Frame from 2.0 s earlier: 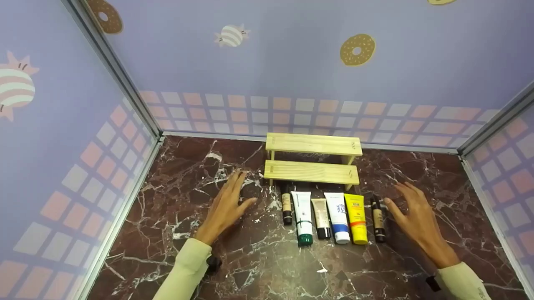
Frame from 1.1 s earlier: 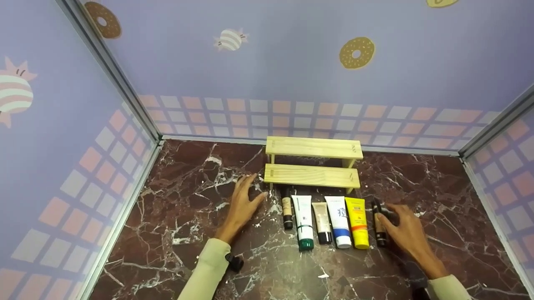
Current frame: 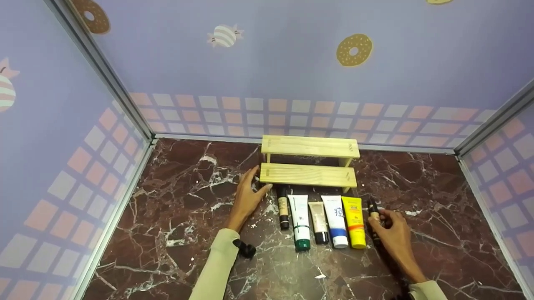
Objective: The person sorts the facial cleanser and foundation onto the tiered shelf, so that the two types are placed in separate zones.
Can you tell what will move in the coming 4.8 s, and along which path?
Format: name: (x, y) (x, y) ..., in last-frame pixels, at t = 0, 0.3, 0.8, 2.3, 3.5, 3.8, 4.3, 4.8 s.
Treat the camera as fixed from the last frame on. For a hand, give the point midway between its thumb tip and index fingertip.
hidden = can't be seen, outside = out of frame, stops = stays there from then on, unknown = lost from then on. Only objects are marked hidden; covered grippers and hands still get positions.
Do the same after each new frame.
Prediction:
slim black and tan foundation tube: (375, 221) (374, 221) (374, 221) (373, 190) (357, 167) (355, 164) (347, 160) (335, 156)
right hand: (371, 211) (370, 211) (371, 210) (374, 184) (356, 163) (353, 160) (346, 156) (335, 152)

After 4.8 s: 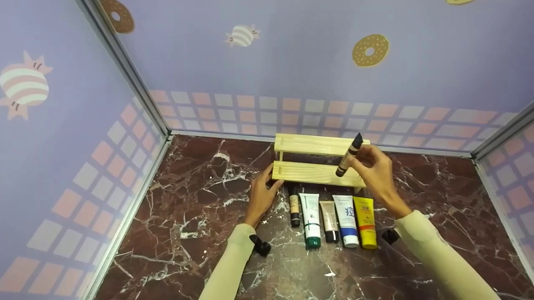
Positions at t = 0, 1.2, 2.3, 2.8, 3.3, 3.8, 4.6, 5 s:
slim black and tan foundation tube: (349, 155) (327, 143) (307, 131) (300, 127) (294, 127) stops
right hand: (348, 151) (324, 140) (305, 126) (295, 121) (291, 123) (290, 123) (293, 125) (297, 127)

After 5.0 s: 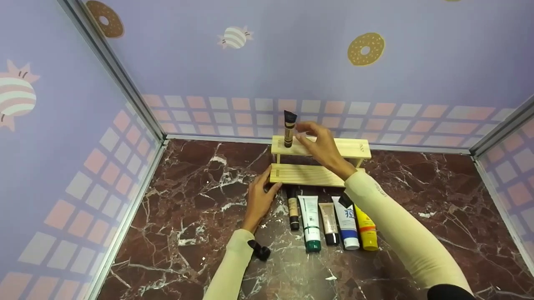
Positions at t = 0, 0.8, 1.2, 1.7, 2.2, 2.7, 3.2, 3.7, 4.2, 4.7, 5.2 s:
right hand: (293, 129) (303, 153) (312, 159) (324, 172) (323, 192) (324, 202) (323, 208) (324, 208) (324, 210) (325, 209) (326, 202)

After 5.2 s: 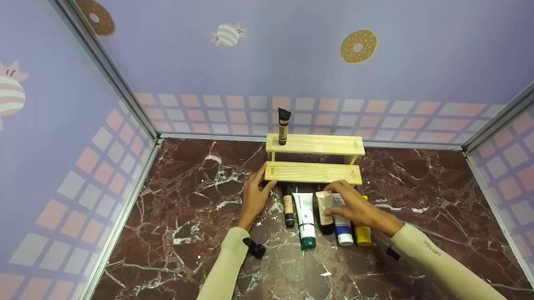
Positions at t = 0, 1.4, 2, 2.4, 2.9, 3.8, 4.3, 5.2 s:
beige foundation tube with black cap: (325, 212) (327, 212) (326, 208) (326, 198) (332, 178) (331, 147) (322, 138) (309, 132)
right hand: (320, 199) (324, 200) (324, 198) (325, 190) (331, 171) (331, 139) (323, 129) (310, 123)

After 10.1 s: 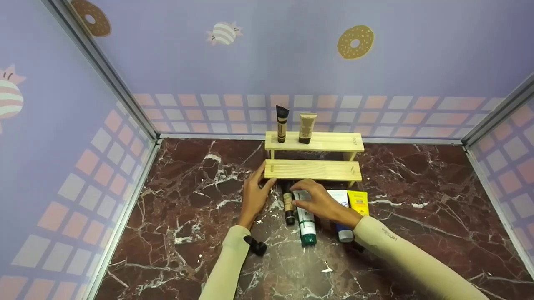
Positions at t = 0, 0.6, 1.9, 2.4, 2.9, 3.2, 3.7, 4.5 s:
slim black and tan foundation tube: (288, 203) (288, 204) (282, 212) (282, 212) (283, 216) (285, 218) (285, 218) (292, 208)
right hand: (288, 193) (283, 198) (278, 197) (276, 193) (275, 198) (276, 198) (277, 196) (289, 190)

